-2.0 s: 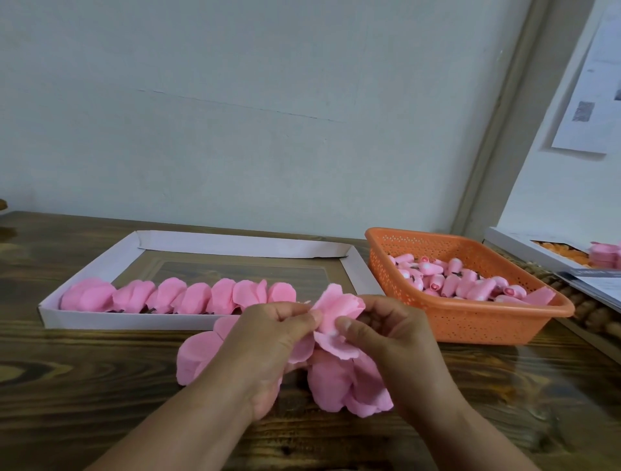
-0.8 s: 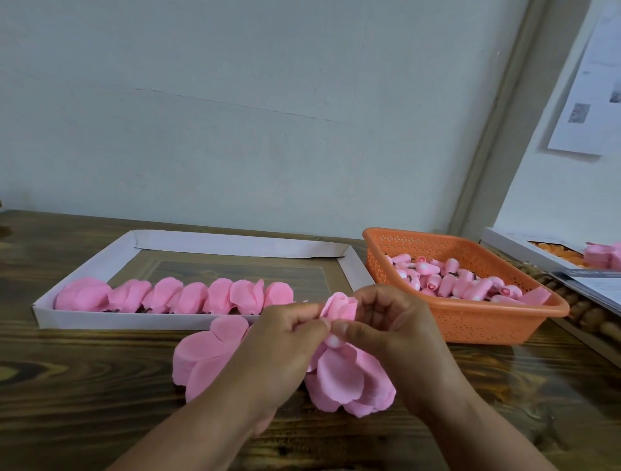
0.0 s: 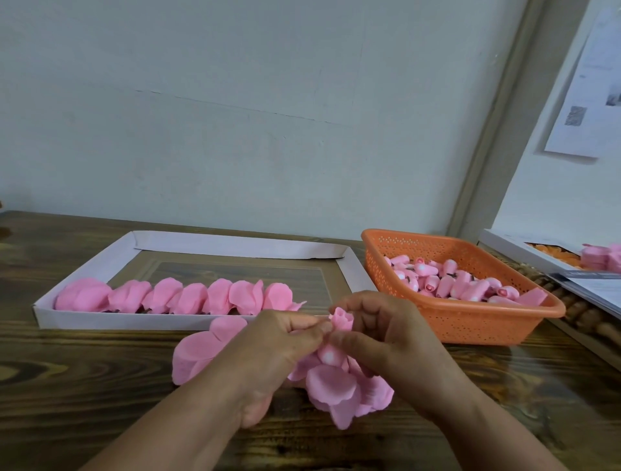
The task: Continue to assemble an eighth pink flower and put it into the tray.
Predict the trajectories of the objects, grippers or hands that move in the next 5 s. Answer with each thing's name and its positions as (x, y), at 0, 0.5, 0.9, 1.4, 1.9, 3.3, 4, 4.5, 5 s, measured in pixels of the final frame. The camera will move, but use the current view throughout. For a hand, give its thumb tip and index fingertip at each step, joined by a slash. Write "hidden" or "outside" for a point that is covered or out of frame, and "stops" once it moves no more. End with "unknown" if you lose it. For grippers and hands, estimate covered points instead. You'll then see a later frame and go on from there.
pink flower bud with wrapped petals: (335, 348) (337, 335) (324, 350) (327, 349) (334, 339) (330, 327) (328, 334) stops
left hand: (334, 324)/(348, 350) (323, 333)/(340, 339) (319, 320)/(341, 345) (317, 280)/(361, 330) (330, 326)/(347, 343) (314, 324)/(323, 301) (331, 315)/(352, 318) (337, 313)/(342, 339) (334, 320)/(345, 335)
right hand: (327, 334)/(325, 322) (348, 306)/(350, 316) (328, 340)/(319, 348) (320, 329)/(314, 314) (328, 311)/(335, 313) (346, 296)/(348, 306) (335, 303)/(339, 303) (333, 306)/(344, 310) (330, 304)/(343, 309)

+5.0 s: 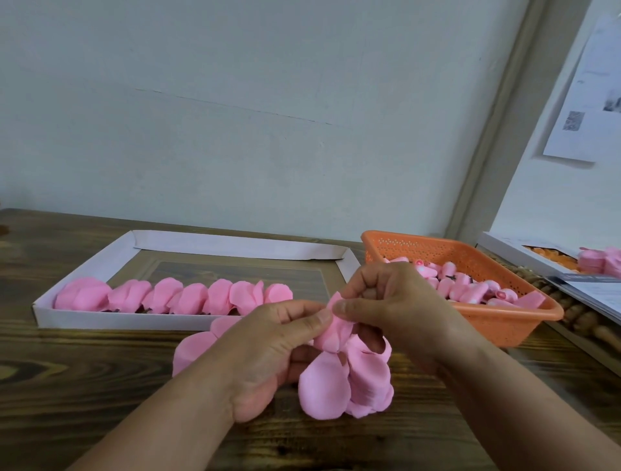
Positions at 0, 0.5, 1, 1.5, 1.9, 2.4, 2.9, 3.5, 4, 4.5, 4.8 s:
pink flower bud with wrapped petals: (333, 338) (336, 334) (340, 333) (344, 337) (343, 340) (337, 336) (330, 337) (334, 338) (334, 341) (345, 335) (344, 331)
left hand: (337, 322)/(347, 337) (335, 315)/(341, 343) (339, 317)/(346, 348) (348, 325)/(355, 346) (345, 317)/(351, 348) (353, 355)/(366, 336) (344, 347)/(355, 330) (337, 332)/(355, 339) (318, 349)/(362, 338) (350, 376)/(370, 335) (356, 357)/(359, 328)
right hand: (332, 305)/(345, 310) (344, 326)/(339, 313) (357, 334)/(345, 316) (350, 329)/(348, 325) (343, 329)/(345, 324) (334, 314)/(342, 326) (326, 321)/(338, 338) (337, 319)/(341, 323) (341, 319)/(344, 324) (346, 313)/(354, 319) (346, 313)/(352, 323)

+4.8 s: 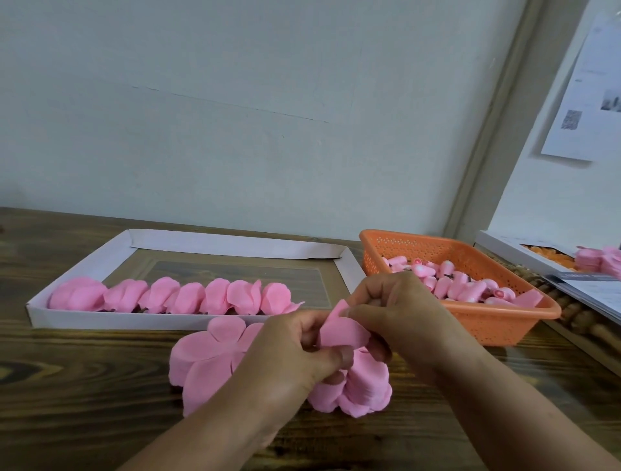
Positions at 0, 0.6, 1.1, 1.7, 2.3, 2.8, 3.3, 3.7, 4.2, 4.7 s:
pink flower bud with wrapped petals: (342, 330) (342, 331) (328, 330) (325, 330) (324, 322) (319, 326) (326, 317) (326, 315) (323, 306) (322, 301)
left hand: (355, 356)/(357, 327) (345, 337)/(360, 335) (323, 311)/(328, 307) (321, 305)/(323, 314) (321, 302)/(313, 320) (319, 298)/(316, 317) (305, 304)/(323, 303) (323, 308)/(338, 300) (316, 301)/(338, 298) (319, 301)/(336, 295)
right hand: (344, 312)/(350, 322) (349, 318)/(353, 324) (332, 315)/(344, 324) (310, 305)/(329, 335) (299, 350)/(313, 333) (322, 308)/(328, 322) (336, 301)/(339, 310) (331, 295)/(336, 311) (331, 310)/(325, 300) (311, 305)/(327, 307)

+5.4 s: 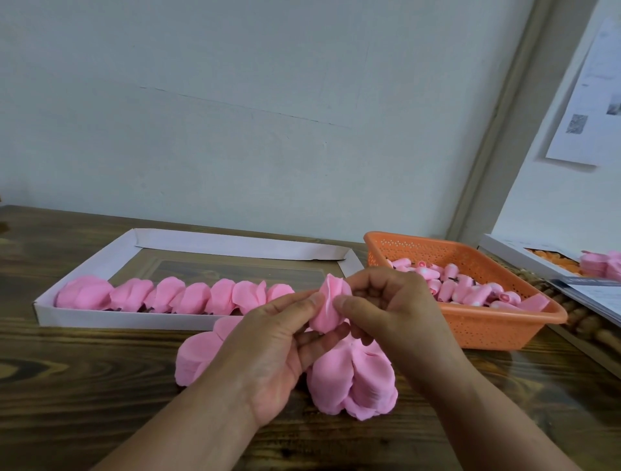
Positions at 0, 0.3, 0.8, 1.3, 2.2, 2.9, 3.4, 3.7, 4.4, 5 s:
pink flower bud with wrapped petals: (330, 303) (332, 303) (329, 303) (329, 300) (323, 296) (320, 297) (320, 299) (317, 300) (330, 314) (324, 315)
left hand: (326, 299)/(345, 298) (328, 300)/(349, 302) (336, 311)/(345, 300) (330, 307)/(342, 296) (324, 303)/(331, 287) (331, 302)/(335, 290) (333, 308)/(334, 293) (329, 305)/(330, 291) (326, 301)/(337, 288) (321, 298)/(334, 302)
right hand: (332, 298)/(335, 304) (329, 296)/(336, 305) (330, 297)/(333, 306) (331, 291)/(336, 301) (333, 294)/(333, 301) (320, 290)/(330, 286) (320, 293)/(329, 295) (322, 289)/(328, 291) (335, 299)/(340, 306) (327, 304)/(332, 302)

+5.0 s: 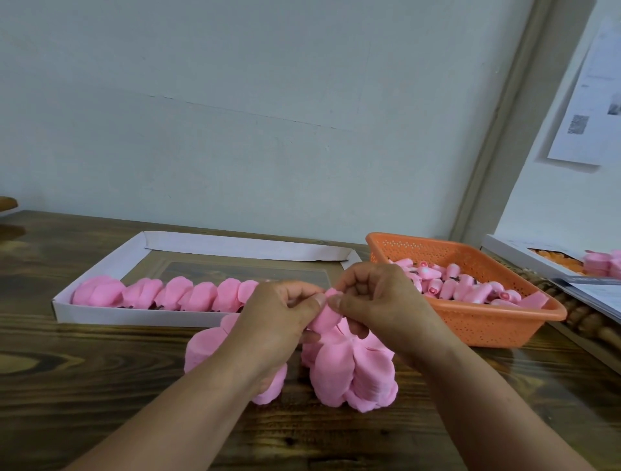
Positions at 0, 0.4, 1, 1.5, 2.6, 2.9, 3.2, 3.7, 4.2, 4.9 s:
pink flower bud with wrapped petals: (326, 311) (325, 310) (383, 287) (378, 298) (378, 300) (379, 299) (379, 299) (379, 299) (380, 298) (355, 285)
pink five-petal sheet: (350, 342) (350, 342) (350, 342) (350, 342) (350, 342) (351, 340) (349, 338) (342, 321) (325, 297) (328, 302)
left hand: (323, 295)/(336, 299) (323, 292)/(334, 294) (313, 297)/(323, 291) (329, 325)/(333, 326) (325, 317)/(328, 326) (325, 315)/(329, 319) (340, 333)/(329, 326) (330, 310)/(331, 309) (318, 297)/(340, 289) (311, 283)/(342, 291)
right hand: (329, 301)/(333, 298) (328, 298)/(330, 296) (392, 278)/(391, 280) (385, 292)/(384, 292) (384, 292)/(383, 294) (385, 292)/(383, 294) (384, 292)/(384, 293) (385, 292)/(385, 294) (387, 291)/(386, 292) (369, 276)/(370, 277)

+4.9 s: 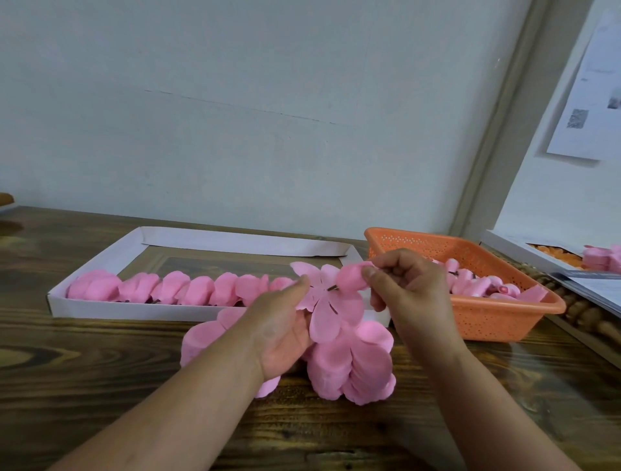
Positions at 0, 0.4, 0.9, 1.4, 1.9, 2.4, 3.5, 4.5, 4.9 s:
pink flower bud with wrapped petals: (352, 278) (345, 285) (339, 294) (335, 298) (335, 300) stops
pink five-petal sheet: (325, 294) (328, 299) (326, 304) (329, 304) (330, 307) (330, 311) (328, 308) (330, 318) (330, 318)
left hand: (308, 276)/(339, 284) (310, 274)/(346, 285) (311, 279)/(343, 293) (315, 280)/(349, 294) (323, 287)/(349, 297) (335, 296)/(358, 295) (335, 299)/(350, 298) (329, 298)/(344, 309) (329, 294)/(347, 303)
right hand: (366, 268)/(368, 269) (356, 277)/(357, 277) (346, 287)/(345, 288) (342, 294)/(344, 299) (341, 297)/(339, 299) (342, 297)/(341, 301) (342, 297)/(341, 299) (340, 298)/(343, 302) (341, 296)/(335, 274)

